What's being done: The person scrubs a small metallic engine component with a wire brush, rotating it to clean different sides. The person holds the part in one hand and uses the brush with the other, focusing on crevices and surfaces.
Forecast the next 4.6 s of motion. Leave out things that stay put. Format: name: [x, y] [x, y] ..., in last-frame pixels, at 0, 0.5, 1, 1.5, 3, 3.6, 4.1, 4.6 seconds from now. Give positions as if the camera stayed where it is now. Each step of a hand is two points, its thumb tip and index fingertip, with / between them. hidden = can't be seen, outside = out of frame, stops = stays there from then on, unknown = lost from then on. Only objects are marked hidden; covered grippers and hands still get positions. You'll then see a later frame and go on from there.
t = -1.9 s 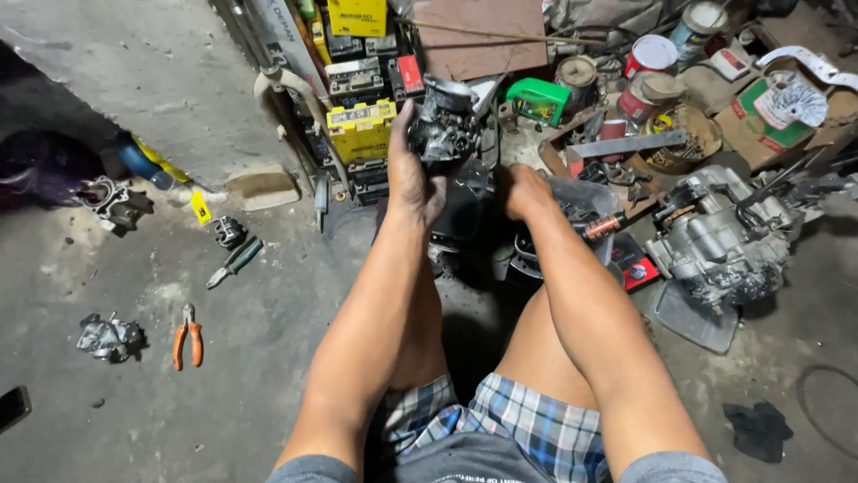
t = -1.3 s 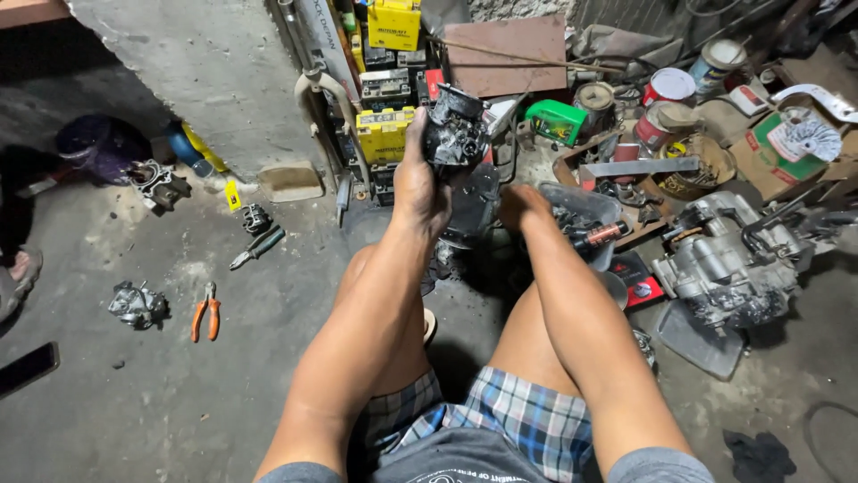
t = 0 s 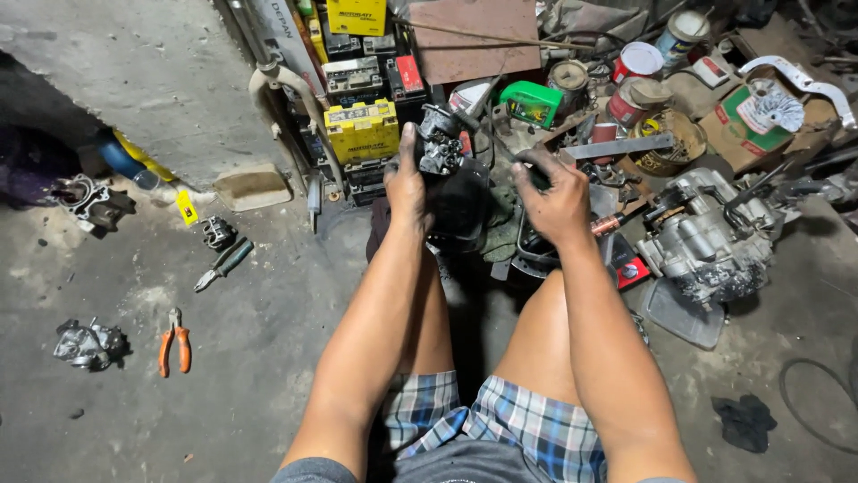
metal carburetor: [440, 140] [430, 137] [427, 136] [422, 135] [438, 142] [435, 138] [441, 137] [449, 136]
wire brush with dark green handle: [507, 153] [500, 151] [495, 158] [496, 181] [490, 154] [497, 158] [497, 153] [506, 143]
left hand: [414, 120]/[408, 149] [406, 125]/[393, 144] [408, 127]/[387, 137] [406, 126]/[383, 140] [440, 137]/[402, 148] [450, 142]/[396, 138] [474, 151]/[402, 126] [478, 158]/[420, 117]
right hand: [518, 168]/[517, 161] [523, 172]/[525, 166] [515, 178]/[518, 172] [508, 207]/[512, 198] [507, 169]/[508, 162] [512, 171]/[514, 165] [508, 169]/[511, 163] [520, 161]/[520, 157]

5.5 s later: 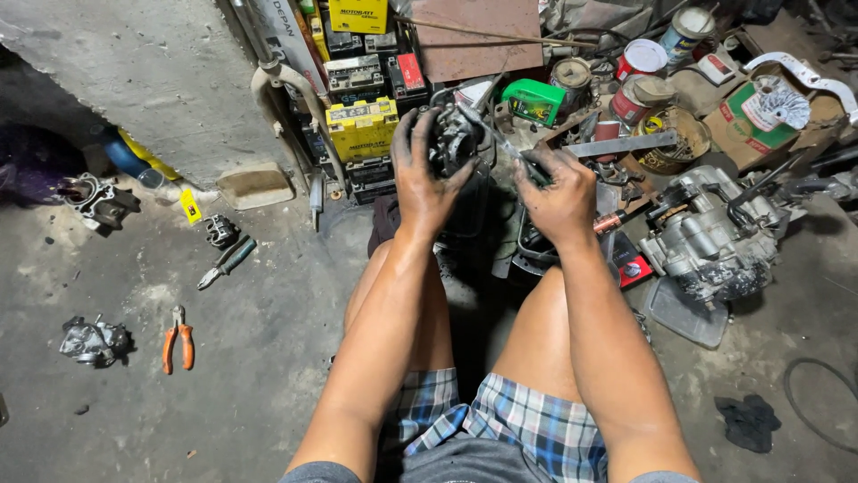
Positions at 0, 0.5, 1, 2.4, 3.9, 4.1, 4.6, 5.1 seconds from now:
metal carburetor: [452, 140] [435, 140] [435, 139] [433, 142] [433, 151] [442, 151] stops
wire brush with dark green handle: [505, 145] [488, 162] [492, 155] [492, 153] [495, 157] stops
left hand: [474, 160]/[433, 112] [413, 127]/[399, 145] [412, 128]/[401, 140] [397, 120]/[424, 132] [388, 127]/[435, 138] [406, 127]/[433, 141] [414, 136]/[416, 157] [410, 124]/[422, 148]
right hand: [519, 163]/[524, 159] [503, 175]/[510, 168] [510, 171]/[514, 165] [517, 166]/[516, 161] [524, 171]/[525, 165] [519, 169]/[521, 166] [514, 171]/[515, 165] [522, 169]/[521, 164]

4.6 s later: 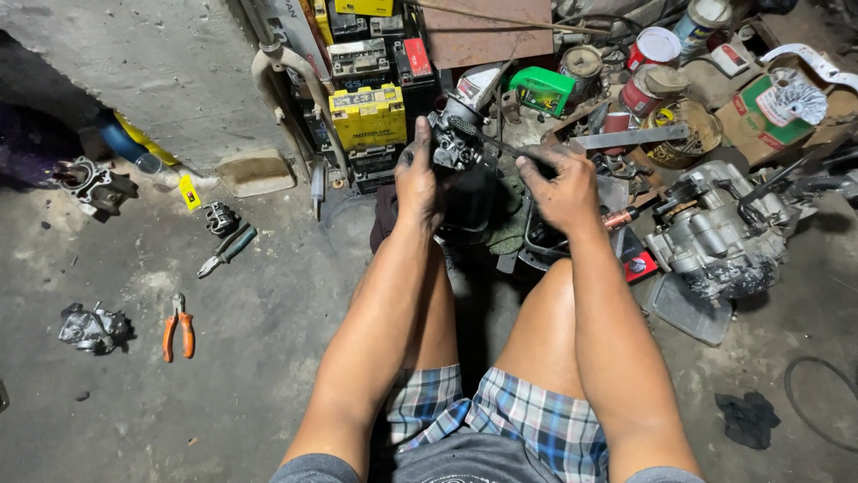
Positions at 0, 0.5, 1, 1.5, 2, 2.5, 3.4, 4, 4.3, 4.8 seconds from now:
metal carburetor: [453, 136] [451, 132] [452, 134] [454, 137] [447, 131] [444, 132] [444, 126] [434, 123] stops
wire brush with dark green handle: [504, 146] [509, 147] [507, 148] [506, 142] [515, 138] [520, 158] [508, 138] [502, 147] [505, 141] [504, 148]
left hand: [421, 123]/[421, 145] [417, 110]/[428, 135] [417, 117]/[426, 138] [432, 120]/[419, 134] [408, 127]/[414, 148] [407, 124]/[411, 148] [439, 128]/[411, 142] [437, 131]/[406, 148] [437, 136]/[405, 153] [441, 131]/[409, 146]
right hand: [522, 161]/[524, 155] [530, 160]/[530, 155] [530, 162]/[529, 156] [523, 159]/[526, 151] [538, 157]/[538, 152] [526, 181]/[529, 177] [529, 157]/[534, 156] [525, 165]/[532, 162] [526, 158]/[535, 160] [522, 165]/[534, 164]

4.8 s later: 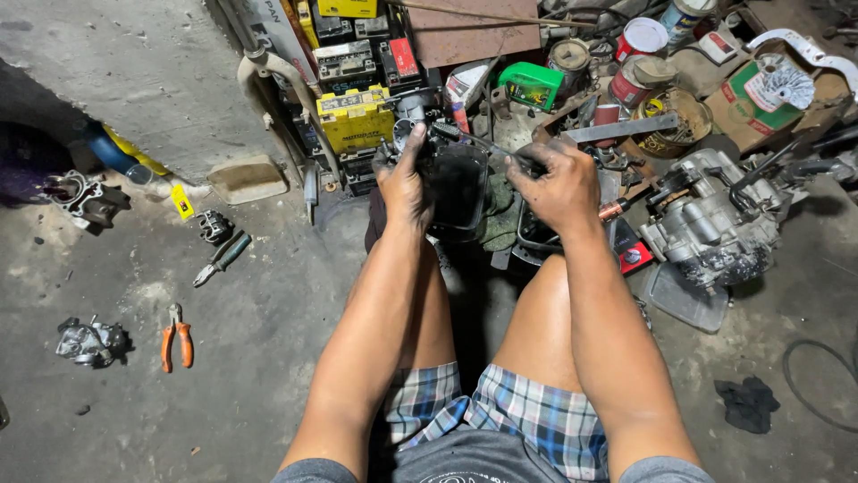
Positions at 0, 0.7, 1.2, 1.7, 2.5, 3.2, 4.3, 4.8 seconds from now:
metal carburetor: [416, 123] [413, 123] [413, 123] [416, 124] [435, 129] [434, 131] [440, 132] [444, 129]
wire brush with dark green handle: [491, 146] [488, 148] [486, 149] [491, 150] [510, 136] [508, 138] [510, 134] [503, 137]
left hand: [427, 132]/[396, 148] [421, 134]/[390, 150] [420, 134]/[389, 150] [420, 137]/[392, 152] [400, 116]/[412, 121] [399, 119]/[410, 116] [407, 125]/[406, 127] [429, 130]/[404, 125]
right hand: [509, 162]/[522, 161] [509, 162]/[522, 163] [511, 167]/[524, 165] [514, 165]/[525, 164] [532, 149]/[538, 144] [536, 149]/[540, 146] [538, 148]/[539, 146] [524, 155]/[526, 153]

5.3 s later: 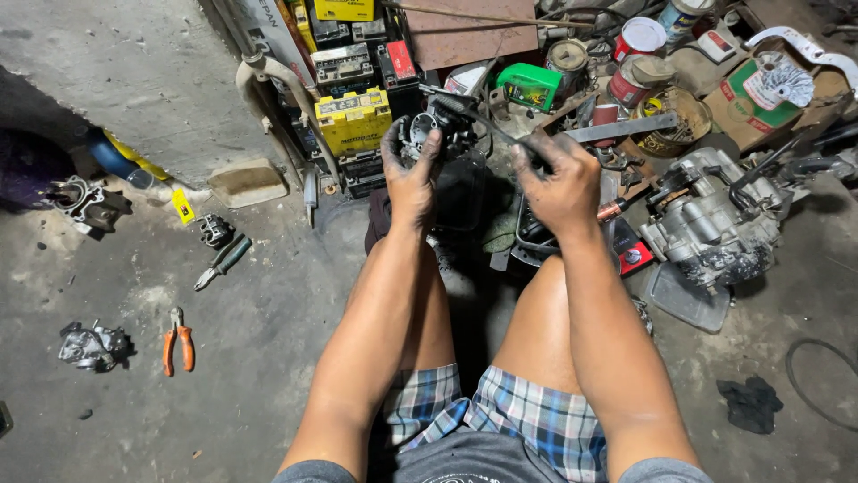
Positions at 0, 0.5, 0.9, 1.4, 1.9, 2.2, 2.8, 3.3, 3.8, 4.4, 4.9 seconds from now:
metal carburetor: [438, 129] [429, 125] [421, 127] [435, 129] [443, 135] [443, 134] [443, 129] [433, 127] stops
wire brush with dark green handle: [499, 133] [513, 135] [482, 211] [518, 123] [509, 137] [504, 137] [501, 139] [498, 143] [497, 149] [502, 141] [508, 135]
left hand: [422, 134]/[390, 127] [399, 119]/[401, 128] [378, 112]/[400, 118] [398, 130]/[402, 130] [409, 125]/[409, 129] [411, 124]/[408, 131] [412, 125]/[407, 132] [411, 126]/[398, 134] [414, 128]/[401, 136] [400, 117]/[413, 119] [391, 118]/[408, 117]
right hand: [524, 152]/[525, 152] [540, 153]/[540, 156] [497, 215]/[500, 206] [539, 138]/[547, 141] [527, 144]/[533, 153] [523, 148]/[537, 152] [524, 147]/[533, 148] [518, 150]/[529, 151] [517, 151]/[527, 154] [525, 150]/[533, 151] [532, 145]/[543, 147]

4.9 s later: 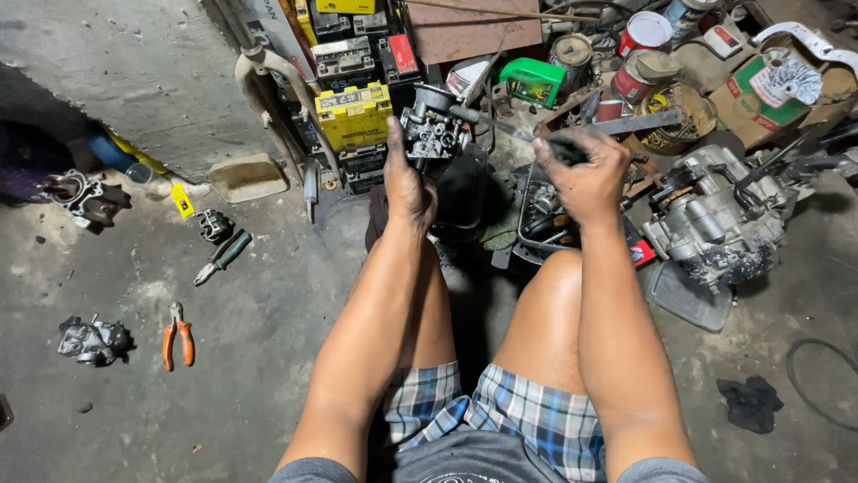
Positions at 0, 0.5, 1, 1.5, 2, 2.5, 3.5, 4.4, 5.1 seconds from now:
wire brush with dark green handle: [512, 130] [516, 129] [516, 128] [507, 132] [511, 129] [510, 128] [492, 199] [494, 147] [495, 138]
left hand: [394, 111]/[411, 110] [389, 125]/[395, 122] [391, 121]/[399, 117] [399, 114]/[403, 118] [396, 111]/[409, 120] [399, 112]/[404, 122] [419, 124]/[413, 122] [422, 120]/[394, 128] [425, 123]/[404, 126]
right hand: [537, 140]/[548, 142] [540, 141]/[552, 148] [545, 140]/[549, 152] [529, 142]/[543, 147] [530, 137]/[544, 141] [530, 140]/[543, 142] [506, 203]/[513, 195] [513, 157]/[527, 157] [513, 150]/[523, 157]

